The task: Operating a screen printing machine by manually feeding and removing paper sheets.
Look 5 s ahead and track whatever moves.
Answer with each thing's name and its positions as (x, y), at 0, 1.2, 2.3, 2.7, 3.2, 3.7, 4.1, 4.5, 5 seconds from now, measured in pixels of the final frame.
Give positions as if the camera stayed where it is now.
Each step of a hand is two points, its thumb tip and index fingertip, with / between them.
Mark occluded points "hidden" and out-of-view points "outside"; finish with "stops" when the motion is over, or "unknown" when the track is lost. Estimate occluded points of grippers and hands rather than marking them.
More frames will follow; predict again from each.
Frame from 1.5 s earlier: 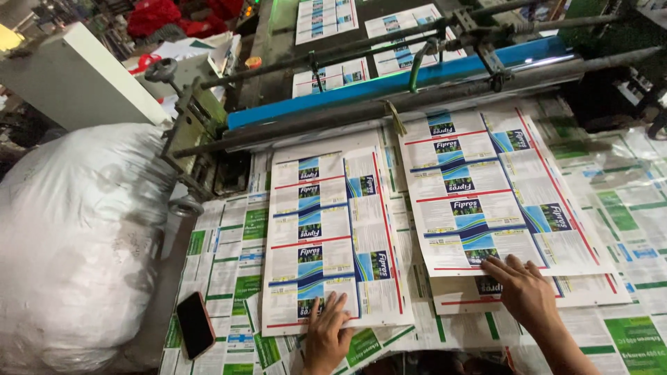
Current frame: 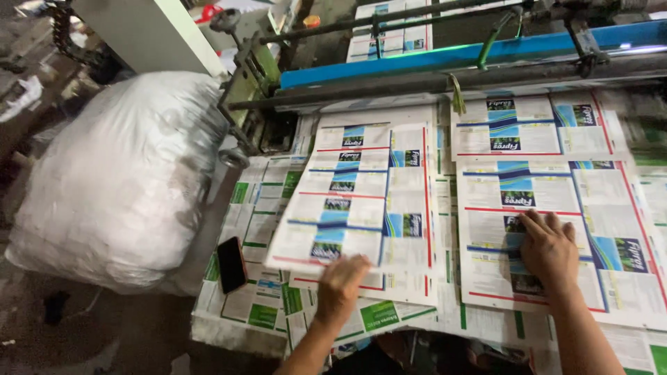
printed Fipros paper sheet: (349, 198) (399, 27) stops
printed Fipros paper sheet: (552, 234) (552, 234) (540, 215) (532, 202) (555, 174) (614, 150) outside stops
printed Fipros paper sheet: (380, 286) (380, 286) (380, 286) (380, 286) (380, 286) (380, 286) (374, 219) (395, 205) (389, 201)
left hand: (358, 264)/(366, 263) (379, 280)/(378, 270) (371, 286)/(364, 286) (371, 285)/(363, 285) (372, 290)/(365, 294) (372, 294)/(364, 296) (366, 280)/(361, 270) (350, 256)/(357, 257) (363, 272)/(368, 274)
right hand: (529, 232)/(523, 214) (515, 257)/(516, 233) unknown

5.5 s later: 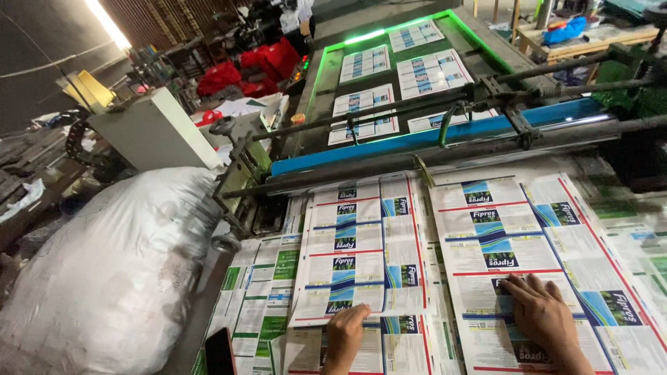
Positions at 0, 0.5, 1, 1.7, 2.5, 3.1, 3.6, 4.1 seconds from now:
printed Fipros paper sheet: (365, 248) (364, 128) stops
printed Fipros paper sheet: (532, 271) (532, 271) (532, 271) (537, 254) (516, 243) (510, 216) (437, 106) (437, 106)
printed Fipros paper sheet: (375, 349) (375, 349) (375, 349) (375, 349) (375, 349) (375, 349) (353, 265) (352, 260)
left hand: (361, 309)/(366, 308) (380, 327)/(376, 317) (374, 360)/(377, 344) (366, 353)/(366, 344) (373, 372)/(367, 353) (372, 372)/(367, 355) (355, 345)/(358, 345) (360, 343)/(368, 338)
right hand: (517, 298)/(505, 277) (514, 301)/(504, 278) (539, 367)/(529, 345) (577, 363)/(557, 342) (530, 334)/(512, 311) (508, 296)/(498, 270) (508, 294)/(498, 272) (505, 288)/(497, 272)

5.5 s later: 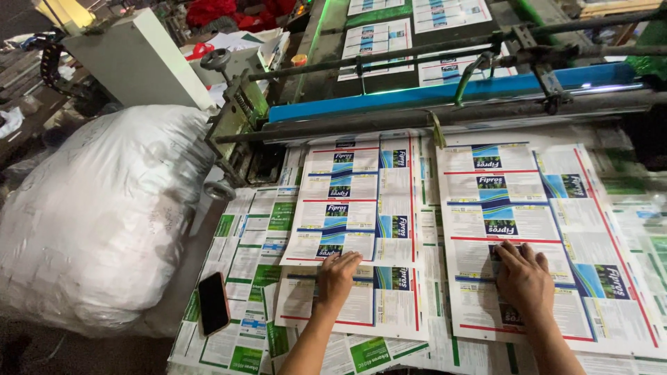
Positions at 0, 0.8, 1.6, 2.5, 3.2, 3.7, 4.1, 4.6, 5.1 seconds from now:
printed Fipros paper sheet: (356, 200) (377, 76) stops
printed Fipros paper sheet: (537, 240) (537, 240) (573, 235) (573, 229) (569, 194) (476, 62) stops
printed Fipros paper sheet: (360, 300) (360, 300) (360, 300) (360, 300) (360, 300) (369, 247) (341, 237) (357, 224) (363, 201)
left hand: (350, 260)/(361, 257) (369, 333)/(365, 307) (363, 313)/(362, 308) (372, 325)/(366, 315) (373, 326)/(365, 316) (356, 302)/(354, 293) (343, 289)/(348, 286) (354, 288)/(363, 288) (358, 255)/(371, 251)
right hand: (501, 261)/(500, 246) (502, 273)/(499, 252) (523, 312)/(513, 305) (530, 327)/(511, 302) (505, 275)/(496, 250) (504, 267)/(499, 240) (501, 259)/(495, 241) stops

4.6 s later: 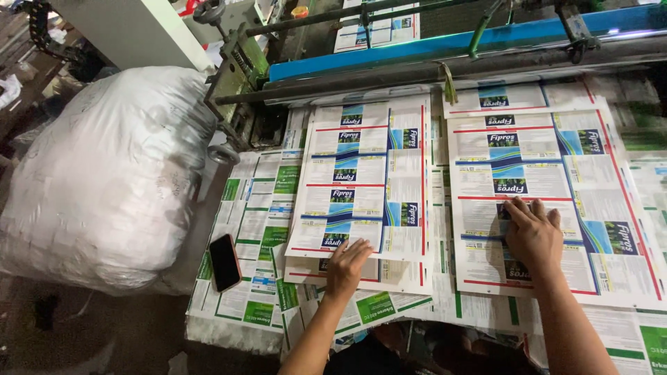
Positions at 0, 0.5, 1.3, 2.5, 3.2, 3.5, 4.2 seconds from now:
printed Fipros paper sheet: (365, 182) (373, 159) (404, 7) stops
printed Fipros paper sheet: (547, 203) (547, 203) (547, 203) (551, 191) (551, 154) (550, 141) outside
printed Fipros paper sheet: (380, 276) (380, 276) (380, 276) (380, 276) (380, 276) (380, 276) (366, 192)
left hand: (361, 248)/(371, 248) (366, 216)/(379, 213) (383, 290)/(373, 263) (381, 291)/(373, 266) (381, 288)/(372, 264) (381, 292)/(372, 269) (354, 248)/(358, 249)
right hand: (513, 218)/(509, 201) (514, 218)/(510, 199) (520, 290)/(519, 250) (536, 291)/(517, 270) (525, 238)/(509, 218) (516, 226)/(509, 200) (519, 225)/(518, 207)

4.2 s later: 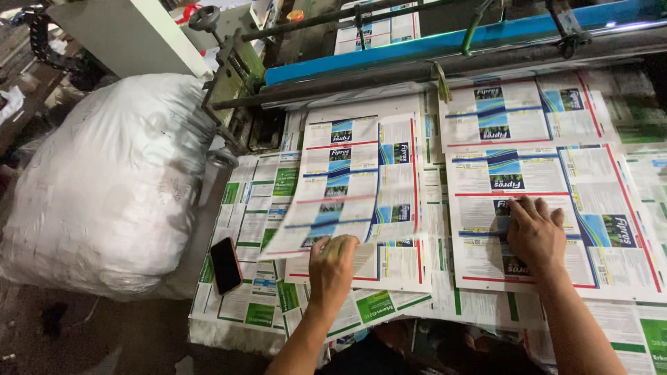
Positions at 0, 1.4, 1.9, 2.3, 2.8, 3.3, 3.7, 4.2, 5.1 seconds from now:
printed Fipros paper sheet: (349, 187) (377, 4) stops
printed Fipros paper sheet: (547, 217) (547, 217) (547, 217) (547, 217) (566, 178) (566, 160) (558, 131) (467, 15) (467, 15)
printed Fipros paper sheet: (375, 267) (375, 267) (375, 267) (375, 267) (375, 267) (375, 267) (375, 267) (375, 182) (352, 165)
left hand: (350, 246)/(355, 247) (377, 228)/(378, 220) (376, 291)/(373, 269) (377, 287)/(372, 270) (370, 277)/(366, 278) (368, 279)/(367, 278) (368, 276)/(365, 280) (368, 269)/(366, 266) (370, 240)/(378, 234)
right hand: (514, 218)/(512, 200) (515, 213)/(515, 199) (517, 259)/(509, 232) (522, 293)/(514, 266) (567, 271)/(546, 255) (531, 263)/(512, 241) (520, 222)/(507, 206) (514, 214)/(508, 191) (512, 213)/(507, 197)

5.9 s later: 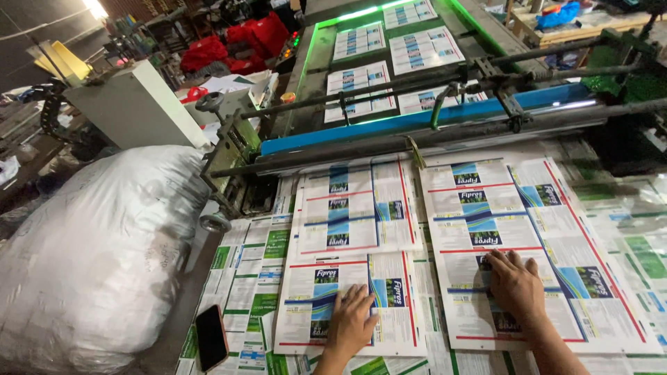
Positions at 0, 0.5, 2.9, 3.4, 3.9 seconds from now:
left hand: (377, 316)/(371, 296) (378, 359)/(366, 323) unknown
right hand: (493, 272)/(490, 255) (511, 346)/(505, 310) unknown

